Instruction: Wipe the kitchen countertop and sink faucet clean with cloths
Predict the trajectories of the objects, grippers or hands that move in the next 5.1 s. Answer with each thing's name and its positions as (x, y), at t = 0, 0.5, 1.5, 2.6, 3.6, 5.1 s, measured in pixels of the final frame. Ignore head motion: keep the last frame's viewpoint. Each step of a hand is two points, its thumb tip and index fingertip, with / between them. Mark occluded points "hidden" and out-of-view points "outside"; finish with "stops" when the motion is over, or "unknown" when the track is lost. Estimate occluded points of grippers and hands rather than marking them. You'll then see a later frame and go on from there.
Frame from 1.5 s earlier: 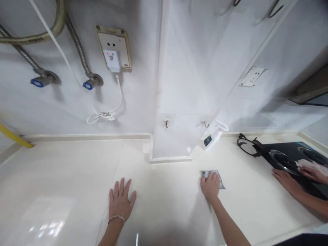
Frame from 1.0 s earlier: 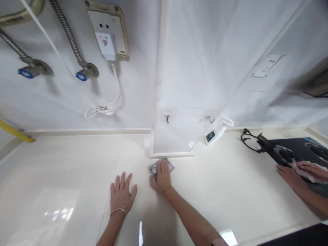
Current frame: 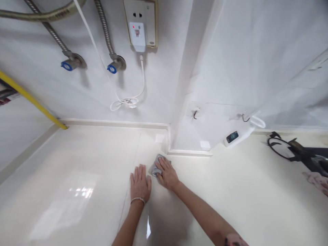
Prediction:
silver-gray cleaning cloth: (159, 165) (160, 161) (155, 222) outside outside outside
right hand: (157, 173)/(156, 162) (157, 170)/(159, 157) (148, 241)/(149, 213) outside/(208, 242) outside outside

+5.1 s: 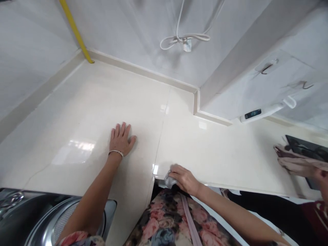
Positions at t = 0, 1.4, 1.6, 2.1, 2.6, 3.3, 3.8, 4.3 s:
silver-gray cleaning cloth: (170, 179) (156, 177) (155, 171) (159, 170) (161, 130) (164, 117) (160, 129) (161, 118)
right hand: (173, 180)/(167, 178) (154, 174)/(153, 170) (154, 169)/(153, 163) (158, 164)/(156, 159) (160, 130)/(162, 128) (163, 116)/(165, 115) (158, 128)/(159, 125) (160, 116)/(161, 114)

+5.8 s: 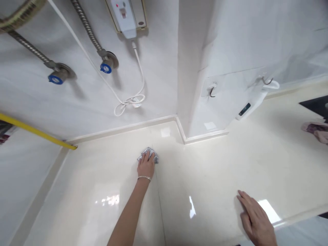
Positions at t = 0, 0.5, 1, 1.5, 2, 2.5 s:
silver-gray cleaning cloth: (149, 156) (147, 138) (153, 171) (147, 146) (145, 131) (149, 137)
left hand: (151, 160)/(154, 154) (146, 141)/(152, 136) (154, 179)/(159, 169) (147, 150)/(152, 144) (147, 133)/(151, 128) (151, 142)/(155, 135)

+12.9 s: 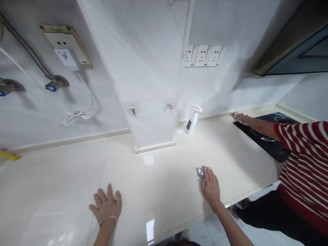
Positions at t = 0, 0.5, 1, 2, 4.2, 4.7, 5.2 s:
silver-gray cleaning cloth: (203, 173) (168, 154) (162, 163) (140, 189) (158, 184) (136, 193) (131, 163)
left hand: (115, 191)/(108, 187) (116, 191)/(108, 186) (115, 192)/(108, 186) (116, 187)/(109, 183) (150, 191)/(151, 184) (136, 188)/(136, 186) (131, 157)/(130, 160)
right hand: (203, 180)/(205, 168) (166, 161)/(169, 151) (163, 170)/(163, 158) (139, 205)/(137, 187) (159, 194)/(158, 185) (180, 203)/(175, 193) (189, 206)/(184, 195)

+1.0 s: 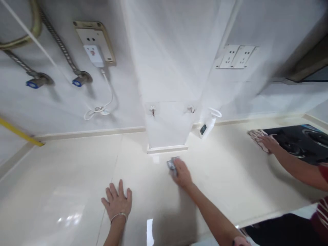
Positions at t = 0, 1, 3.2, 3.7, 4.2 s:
silver-gray cleaning cloth: (173, 165) (150, 190) (169, 188) (147, 194) (143, 162)
left hand: (126, 189)/(119, 182) (128, 185)/(120, 179) (161, 194)/(161, 187) (147, 189)/(146, 186) (143, 156)/(142, 159)
right hand: (173, 173)/(174, 161) (148, 207)/(148, 187) (170, 198)/(169, 189) (191, 212)/(187, 200) (200, 217)/(196, 203)

